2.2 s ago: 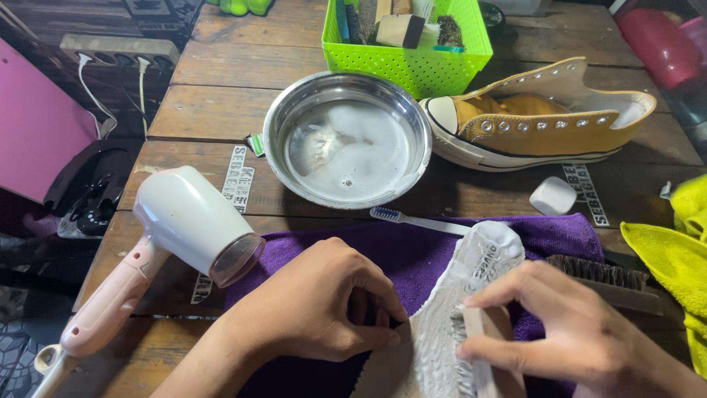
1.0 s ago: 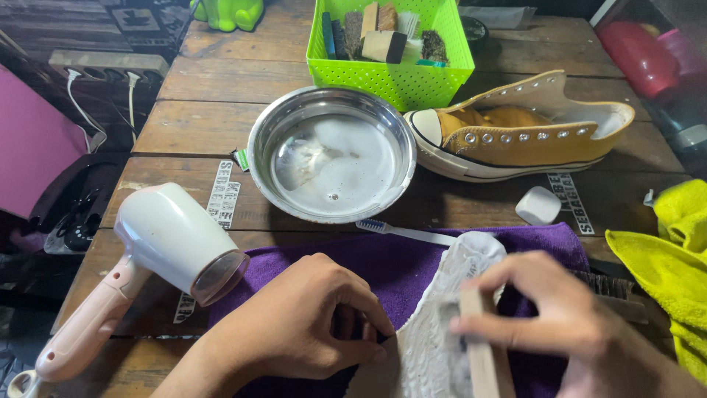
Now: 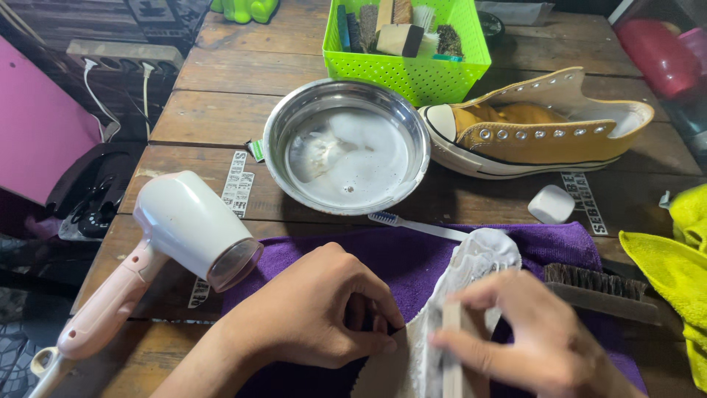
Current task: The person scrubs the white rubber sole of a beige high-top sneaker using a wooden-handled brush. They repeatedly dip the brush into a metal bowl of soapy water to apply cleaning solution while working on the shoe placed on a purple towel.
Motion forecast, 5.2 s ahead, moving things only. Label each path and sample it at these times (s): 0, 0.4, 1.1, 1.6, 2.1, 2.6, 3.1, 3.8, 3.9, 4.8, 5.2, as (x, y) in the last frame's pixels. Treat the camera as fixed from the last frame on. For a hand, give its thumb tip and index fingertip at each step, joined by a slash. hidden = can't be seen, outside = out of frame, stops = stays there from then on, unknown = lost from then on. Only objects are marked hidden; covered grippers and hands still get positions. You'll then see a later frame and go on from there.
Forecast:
light wooden scrub brush: (453, 352) (434, 384) (435, 388) (441, 380) (466, 360) (452, 378) (469, 353) (447, 382) (467, 353) (454, 376) (473, 356)
left hand: (382, 346)/(401, 336) (383, 343)/(397, 335) (368, 339)/(397, 340) (372, 341)/(394, 341) (371, 341)/(396, 341) (374, 344)/(396, 344) (372, 340)/(397, 342) (370, 342)/(395, 342) (372, 344)/(395, 341) (372, 346)/(393, 341) (400, 353)/(398, 333)
right hand: (450, 351)/(453, 310) (423, 397)/(433, 352) outside/(436, 355) (434, 395)/(428, 371) (463, 365)/(471, 327) (444, 371)/(454, 365) (473, 347)/(452, 323) (450, 373)/(452, 369) (466, 339)/(477, 309) (458, 366)/(453, 377) (472, 369)/(479, 327)

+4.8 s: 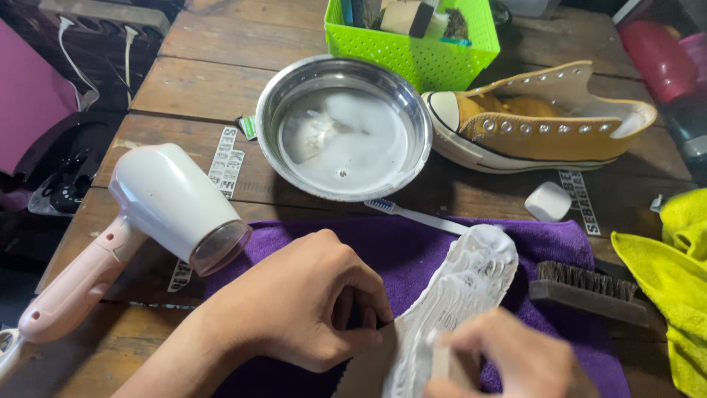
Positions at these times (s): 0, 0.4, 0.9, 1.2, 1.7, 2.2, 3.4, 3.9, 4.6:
light wooden scrub brush: (444, 370) (462, 350) (497, 329) (507, 332) (504, 338) (508, 340) (504, 344) (487, 329) (477, 328)
white Converse insole: (439, 313) (440, 311) (457, 310) (457, 313) (447, 314) (449, 315) (447, 321) (438, 337) (436, 337)
left hand: (364, 337)/(385, 333) (393, 346)/(391, 326) (434, 350)/(430, 280) (437, 363)/(434, 287) (431, 379)/(427, 300) (428, 382)/(428, 299) (429, 377)/(423, 309) (389, 348)/(412, 328) (390, 346)/(409, 327)
right hand: (449, 360)/(443, 372) (460, 363)/(470, 322) (496, 391)/(477, 306) (514, 389)/(486, 319) outside/(484, 327) outside/(485, 329) outside/(475, 328) outside/(464, 302) outside/(454, 298)

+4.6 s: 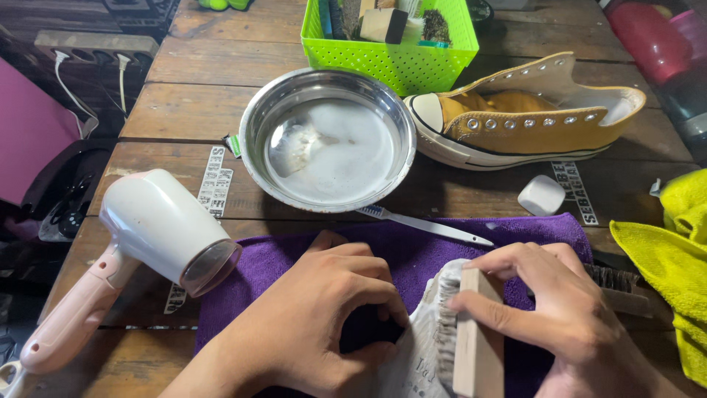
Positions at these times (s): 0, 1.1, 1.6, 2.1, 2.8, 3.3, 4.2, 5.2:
light wooden scrub brush: (471, 331) (475, 339) (459, 357) (460, 356) (460, 356) (445, 378) (446, 378) (470, 360)
right hand: outside/(447, 301) (485, 330)/(444, 307) (476, 371)/(434, 362) (476, 365)/(429, 345) outside/(457, 344) outside/(448, 359) outside/(439, 361) (460, 386)/(463, 328)

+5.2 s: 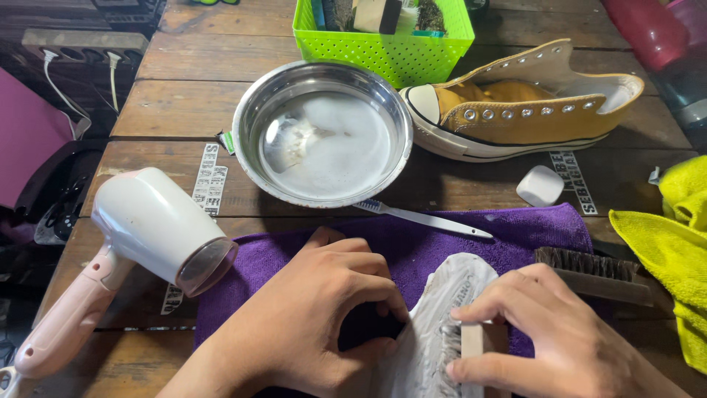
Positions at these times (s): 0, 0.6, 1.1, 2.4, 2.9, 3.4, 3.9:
light wooden scrub brush: (471, 354) (502, 325) (487, 310) (474, 355) (484, 354) (459, 359) (465, 248)
right hand: (461, 380)/(463, 322) (512, 396)/(482, 255) (476, 356)/(473, 249) (470, 366)/(466, 333) (479, 340)/(469, 317) (457, 374)/(459, 352) (482, 278)/(462, 210)

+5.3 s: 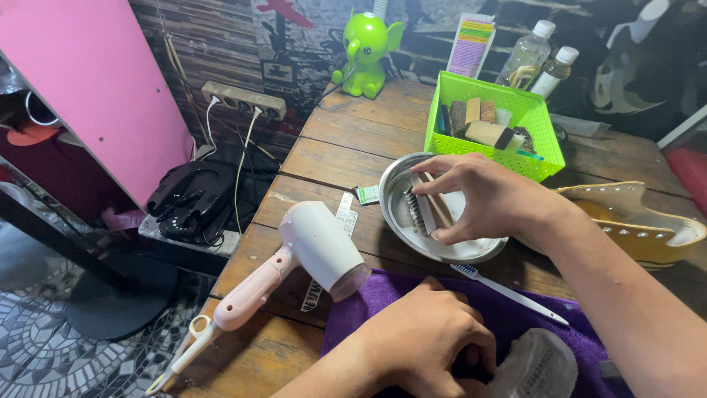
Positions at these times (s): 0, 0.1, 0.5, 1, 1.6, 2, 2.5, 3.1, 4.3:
light wooden scrub brush: (428, 203) (427, 204) (457, 208) (486, 228) (507, 256) (520, 281) (560, 375) hidden hidden
white Converse insole: (530, 373) (530, 374) (530, 375) (528, 380) (530, 381) (530, 383) (506, 397) (519, 380) (523, 385)
right hand: (437, 237)/(411, 199) (436, 238)/(411, 201) (464, 247)/(440, 200) (503, 257)/(463, 225) (519, 299)/(482, 255) (534, 325)/(495, 275) (586, 385)/(541, 324) unknown

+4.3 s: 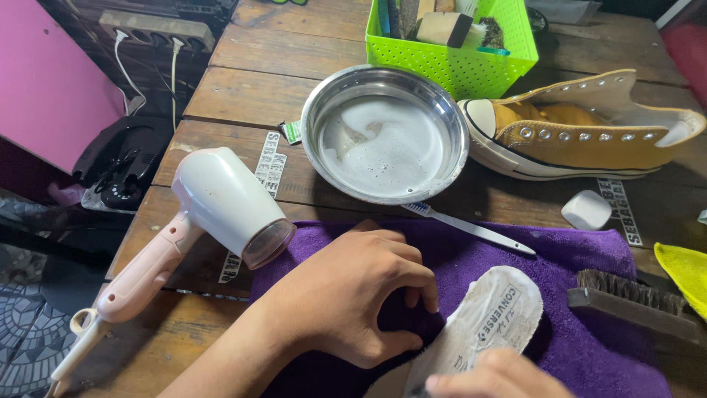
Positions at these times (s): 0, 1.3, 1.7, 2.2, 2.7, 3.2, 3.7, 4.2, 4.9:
light wooden scrub brush: hidden (471, 397) (494, 374) (495, 361) (486, 367) (478, 383) (512, 367) (518, 363) (538, 333)
left hand: (412, 341)/(429, 317) (427, 339)/(431, 320) (425, 342)/(431, 322) (426, 342)/(431, 320) (424, 342)/(432, 320) (424, 342)/(430, 318) (425, 345)/(432, 320) (428, 344)/(433, 321) (439, 355)/(433, 330)

